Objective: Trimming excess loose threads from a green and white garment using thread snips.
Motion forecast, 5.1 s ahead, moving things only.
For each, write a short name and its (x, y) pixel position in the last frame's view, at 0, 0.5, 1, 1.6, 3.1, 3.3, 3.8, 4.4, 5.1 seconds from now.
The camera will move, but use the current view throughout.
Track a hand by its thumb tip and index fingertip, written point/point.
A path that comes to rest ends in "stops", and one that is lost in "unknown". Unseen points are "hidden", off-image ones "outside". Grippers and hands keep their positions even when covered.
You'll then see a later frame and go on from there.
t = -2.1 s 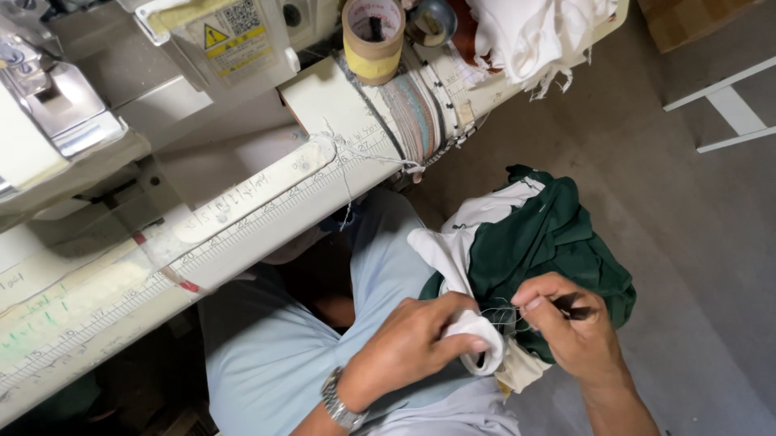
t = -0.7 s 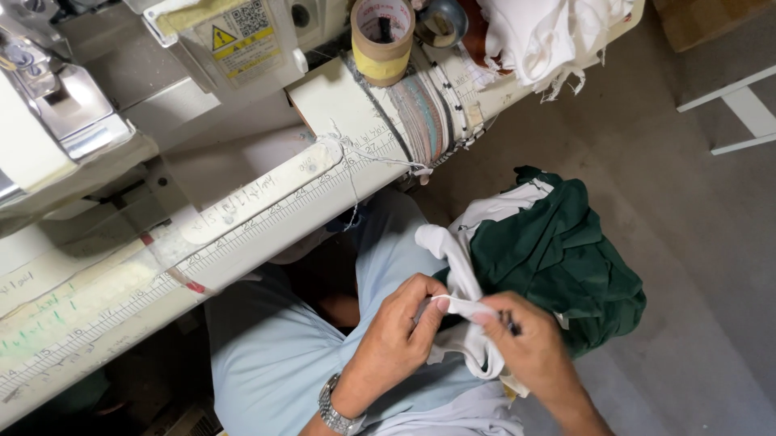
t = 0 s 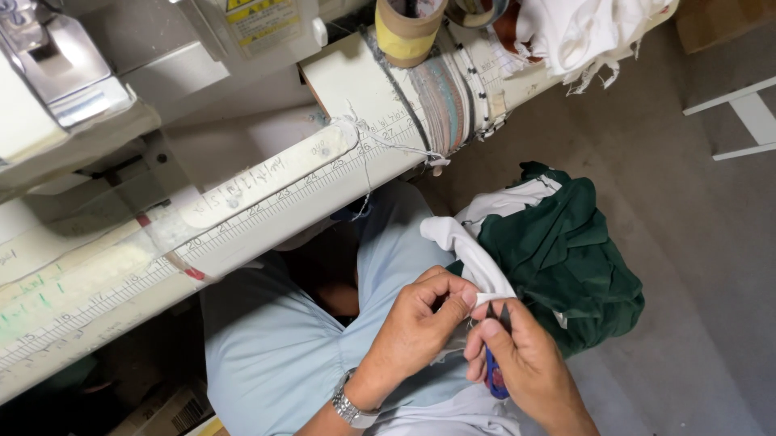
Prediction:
green and white garment: (537, 254) (525, 251) (523, 248) (523, 248) (524, 251) (532, 249) (535, 247) (539, 249) (547, 244)
thread snips: (496, 351) (495, 346) (493, 343) (489, 330) (534, 333) (516, 322) (507, 326) (502, 316) (553, 285)
left hand: (470, 292)/(477, 306) (469, 289)/(475, 307) (466, 289)/(472, 305) (459, 291)/(465, 301) (472, 304)/(472, 310) (476, 307)/(479, 317) (467, 362)/(439, 367) (428, 342)/(426, 343) (434, 328)/(425, 359)
right hand: (485, 321)/(474, 321) (479, 319)/(470, 323) (474, 318)/(473, 338) (474, 316)/(468, 337) (506, 340)/(515, 346) (489, 330)/(492, 276) (477, 348)/(485, 337) (466, 327)/(473, 322) (512, 281)/(498, 257)

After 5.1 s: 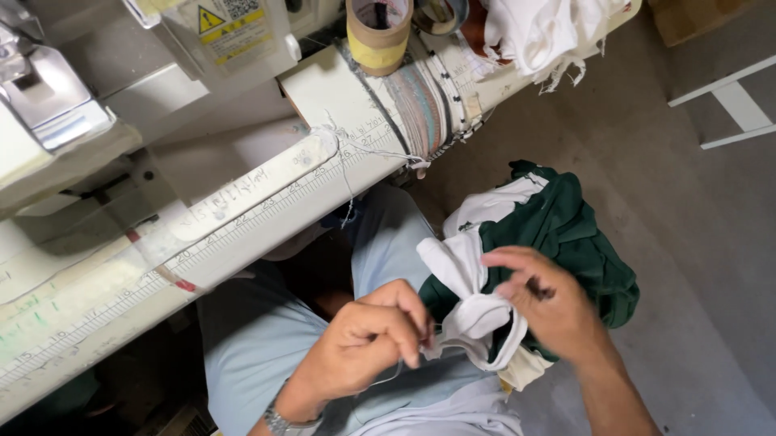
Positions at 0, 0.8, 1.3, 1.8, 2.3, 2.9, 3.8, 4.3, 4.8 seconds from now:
green and white garment: (524, 248) (520, 258) (528, 254) (530, 262) (523, 257) (518, 251) (509, 249) stops
thread snips: (540, 288) (691, 268) (508, 341) (538, 317) (561, 309) (480, 330) (479, 328) (477, 306) (484, 315)
left hand: (420, 335)/(412, 366) (386, 288)/(385, 292) (455, 307)/(471, 294) (451, 310)/(452, 294) (468, 291)/(469, 299) (449, 283)/(456, 295) (450, 284)/(456, 295) (455, 290)/(458, 299) (451, 282)/(456, 293)
right hand: (500, 286)/(486, 263) (677, 244)/(667, 233) (483, 340)/(489, 348) (507, 321)/(507, 325) (566, 285)/(555, 273) (471, 314)/(462, 309) (470, 311)/(463, 313) (471, 305)/(472, 312) (470, 313)/(467, 307)

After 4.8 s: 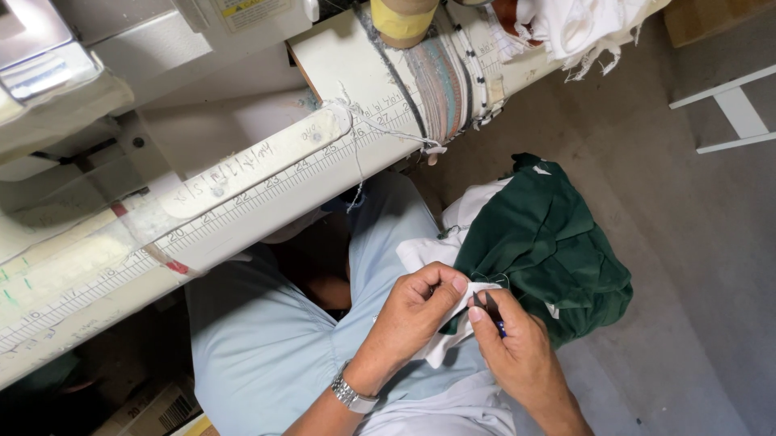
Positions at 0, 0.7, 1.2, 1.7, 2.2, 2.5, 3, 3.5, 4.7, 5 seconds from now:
thread snips: (491, 315) (491, 312) (490, 313) (487, 306) (530, 288) (498, 320) (491, 316) stops
left hand: (462, 281)/(466, 292) (462, 283)/(468, 293) (461, 288)/(465, 298) (468, 294)/(473, 297) (470, 298)/(469, 304) (462, 290)/(469, 293) (460, 290)/(471, 299) (462, 291)/(472, 300) (460, 291)/(467, 301) (455, 299)/(467, 297)
right hand: (477, 313)/(473, 306) (476, 310)/(477, 317) (474, 311)/(476, 311) (480, 305)/(477, 320) (508, 281)/(504, 268) (487, 318)/(470, 318) (480, 313)/(466, 312) (481, 314)/(468, 315) (475, 311)/(477, 327) (470, 318)/(477, 327)

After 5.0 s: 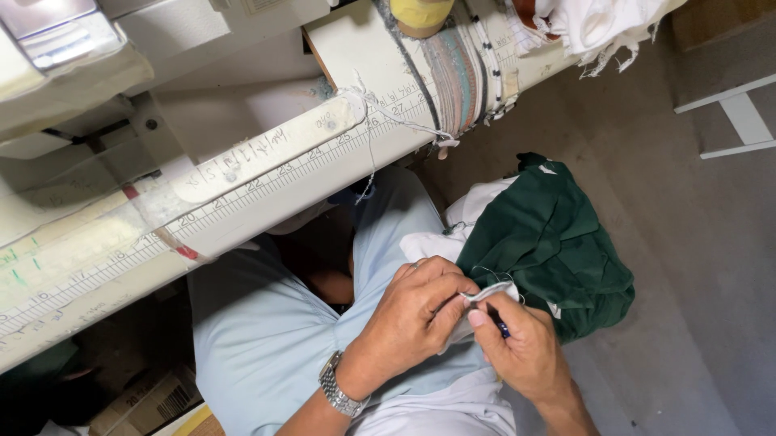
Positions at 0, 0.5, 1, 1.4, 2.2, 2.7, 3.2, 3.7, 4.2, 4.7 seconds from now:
green and white garment: (527, 249) (536, 251) (534, 251) (536, 252) (540, 254) (560, 248) (557, 249) (549, 252) (555, 247) (550, 245)
thread snips: (496, 319) (512, 342) (518, 344) (531, 349) (509, 302) (544, 292) (525, 302) (533, 327) (562, 294) (585, 288)
left hand: (463, 295)/(475, 294) (480, 308)/(490, 308) (487, 309)/(497, 304) (493, 313)/(501, 312) (463, 337)/(439, 346) (457, 311)/(455, 325) (476, 318)/(477, 316) (477, 313)/(471, 299) (486, 308)/(481, 302) (483, 306)/(476, 311)
right hand: (475, 315)/(481, 325) (504, 316)/(497, 337) (503, 315)/(499, 339) (517, 324)/(510, 344) (481, 311)/(486, 310) (509, 293)/(498, 271) (497, 293)/(482, 294) (497, 329)/(512, 346) (523, 275)/(541, 309) (562, 253)/(581, 290)

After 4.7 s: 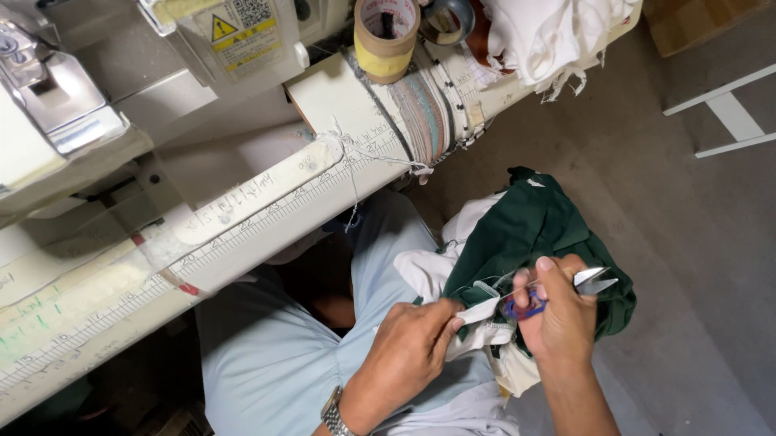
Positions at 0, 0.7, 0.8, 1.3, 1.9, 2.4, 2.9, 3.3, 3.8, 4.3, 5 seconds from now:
green and white garment: (519, 254) (512, 261) (513, 261) (509, 258) (510, 267) (514, 263) (510, 269) (503, 266) stops
thread snips: (564, 292) (597, 277) (598, 276) (591, 280) (598, 278) (503, 302) (472, 352) (469, 350) (468, 349) (458, 327) (473, 358)
left hand: (462, 316)/(458, 322) (453, 323)/(451, 333) (451, 325)/(454, 329) (475, 316)/(456, 332) (413, 312)/(418, 311) (446, 319)/(447, 324) (444, 304)/(448, 318) (435, 300)/(445, 312) (438, 302)/(445, 312) (433, 297)/(435, 314) (429, 322)/(440, 308)
right hand: (538, 260)/(560, 294) (579, 244)/(603, 283) (583, 243)/(603, 282) (574, 249)/(604, 282) (590, 251)/(593, 227) (476, 300)/(471, 288) (459, 329)/(451, 330) (455, 331)/(444, 327) (454, 327)/(447, 328) (447, 326)/(444, 339) (457, 339)/(466, 359)

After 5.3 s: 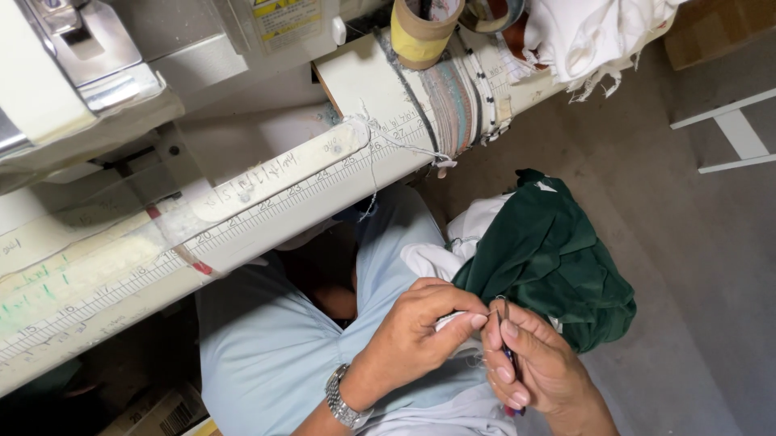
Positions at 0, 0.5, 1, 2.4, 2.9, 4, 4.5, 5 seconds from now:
thread snips: (508, 351) (500, 316) (504, 305) (489, 335) (520, 314) (493, 312) (524, 297) (477, 341)
left hand: (483, 318)/(486, 322) (472, 314)/(473, 321) (464, 360)/(438, 364) (425, 354)/(432, 370) (407, 349)/(413, 343) (404, 341)/(423, 350) (402, 336)/(412, 350) (432, 342)/(443, 356)
right hand: (505, 324)/(498, 342) (476, 329)/(478, 285) (475, 321)/(476, 303) (476, 324)/(460, 324) (494, 317)/(487, 299) (472, 320)/(469, 310) (497, 295)/(495, 302) (445, 346)/(467, 344)

